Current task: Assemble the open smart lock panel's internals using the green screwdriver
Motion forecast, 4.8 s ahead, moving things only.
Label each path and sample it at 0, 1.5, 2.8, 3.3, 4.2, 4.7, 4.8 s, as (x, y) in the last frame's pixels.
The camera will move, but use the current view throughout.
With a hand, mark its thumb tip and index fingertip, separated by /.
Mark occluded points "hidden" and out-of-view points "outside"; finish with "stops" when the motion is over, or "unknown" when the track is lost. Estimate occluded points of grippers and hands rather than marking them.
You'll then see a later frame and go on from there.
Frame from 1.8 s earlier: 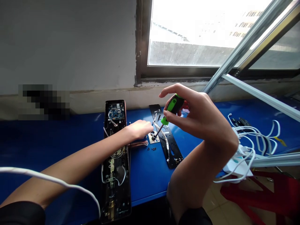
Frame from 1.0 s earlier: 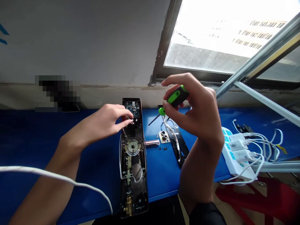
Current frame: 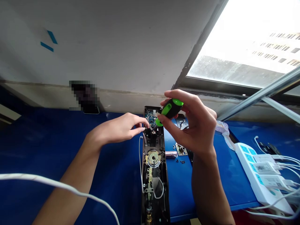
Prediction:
green and black screwdriver: (168, 112) (168, 113) (170, 110) (170, 110) (180, 110) (232, 118) (226, 122)
left hand: (146, 129)/(150, 130) (147, 124)/(147, 119) (147, 125)/(147, 121) (147, 126)/(147, 124) (147, 133)/(151, 124) (165, 137)/(163, 139) (169, 142)/(168, 144)
right hand: (162, 117)/(164, 96) (162, 114)/(163, 109) (163, 111)/(163, 92) (163, 116)/(164, 95) (175, 114)/(178, 100) (215, 122)/(228, 104) (214, 126)/(217, 107)

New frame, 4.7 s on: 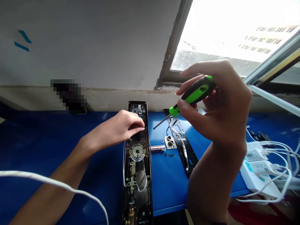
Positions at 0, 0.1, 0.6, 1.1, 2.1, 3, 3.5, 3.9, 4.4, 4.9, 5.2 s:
green and black screwdriver: (190, 97) (191, 104) (193, 117) (197, 117) (185, 114) (153, 96) (152, 95) (152, 95) (151, 95) stops
left hand: (145, 129)/(145, 132) (149, 133)/(149, 136) (161, 136)/(163, 138) (162, 136)/(165, 138) (160, 125)/(162, 128) (138, 120)/(144, 123) (139, 120)/(144, 124) (139, 120)/(144, 124) (139, 121)/(145, 124) (137, 117)/(140, 102) (139, 118)/(142, 102)
right hand: (179, 104)/(182, 82) (183, 110)/(180, 89) (189, 122)/(183, 108) (194, 123)/(187, 109) (182, 120)/(174, 104) (152, 102)/(143, 85) (150, 100)/(142, 85) (151, 99)/(142, 86) (149, 99)/(139, 86) (140, 99)/(143, 90) (143, 98)/(137, 86)

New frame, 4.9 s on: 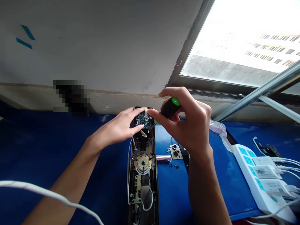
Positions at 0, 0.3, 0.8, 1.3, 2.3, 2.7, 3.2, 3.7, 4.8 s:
left hand: (144, 125)/(147, 108) (146, 127)/(149, 109) (146, 128)/(147, 112) (146, 129)/(145, 112) (146, 130)/(145, 113) stops
right hand: (154, 111)/(158, 101) (158, 111)/(153, 97) (165, 113)/(162, 106) (165, 118)/(160, 99) (164, 114)/(162, 106) (165, 113)/(163, 106) (164, 117)/(160, 102) (163, 113)/(163, 106) (167, 113)/(162, 103)

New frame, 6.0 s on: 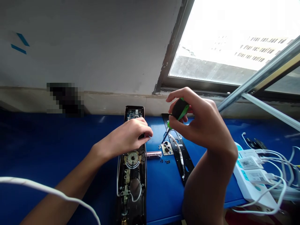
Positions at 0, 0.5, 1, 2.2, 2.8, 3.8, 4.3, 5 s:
green and black screwdriver: (177, 114) (191, 123) (197, 126) (159, 106) (128, 112) (124, 115) (128, 115) (126, 117)
left hand: (149, 138)/(151, 141) (153, 139)/(156, 143) (159, 141)/(162, 145) (127, 125)/(129, 125) (119, 136)/(129, 139) (120, 138)/(130, 140) (118, 137)/(128, 136) (124, 128)/(128, 123)
right hand: (176, 120)/(167, 105) (187, 129)/(182, 115) (193, 131)/(188, 117) (153, 114)/(155, 91) (127, 118)/(116, 102) (123, 118)/(113, 103) (122, 116)/(115, 104) (119, 119)/(115, 112)

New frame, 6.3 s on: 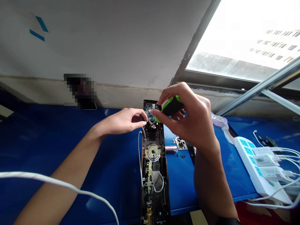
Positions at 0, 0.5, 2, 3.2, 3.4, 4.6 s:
green and black screwdriver: (169, 109) (169, 109) (168, 110) (170, 112) (170, 111) (182, 103)
right hand: (160, 113)/(161, 101) (162, 115)/(157, 102) (162, 118)/(156, 102) (162, 117)/(160, 108) (164, 117)/(158, 106) (174, 110)/(176, 96)

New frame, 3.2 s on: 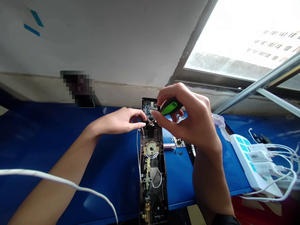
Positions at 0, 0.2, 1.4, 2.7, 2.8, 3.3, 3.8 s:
green and black screwdriver: (168, 109) (168, 107) (180, 100) (209, 114) (213, 115) (218, 120) (220, 119)
left hand: (147, 125)/(147, 123) (147, 125)/(148, 123) (145, 125)/(148, 120) (173, 142)/(170, 147) (177, 141)/(175, 146) (174, 133)/(175, 136) (172, 133)/(174, 136)
right hand: (160, 114)/(159, 105) (162, 114)/(157, 102) (172, 107)/(174, 93) (205, 119)/(198, 105) (208, 121)/(200, 107) (216, 124)/(210, 114) (218, 123)/(212, 113)

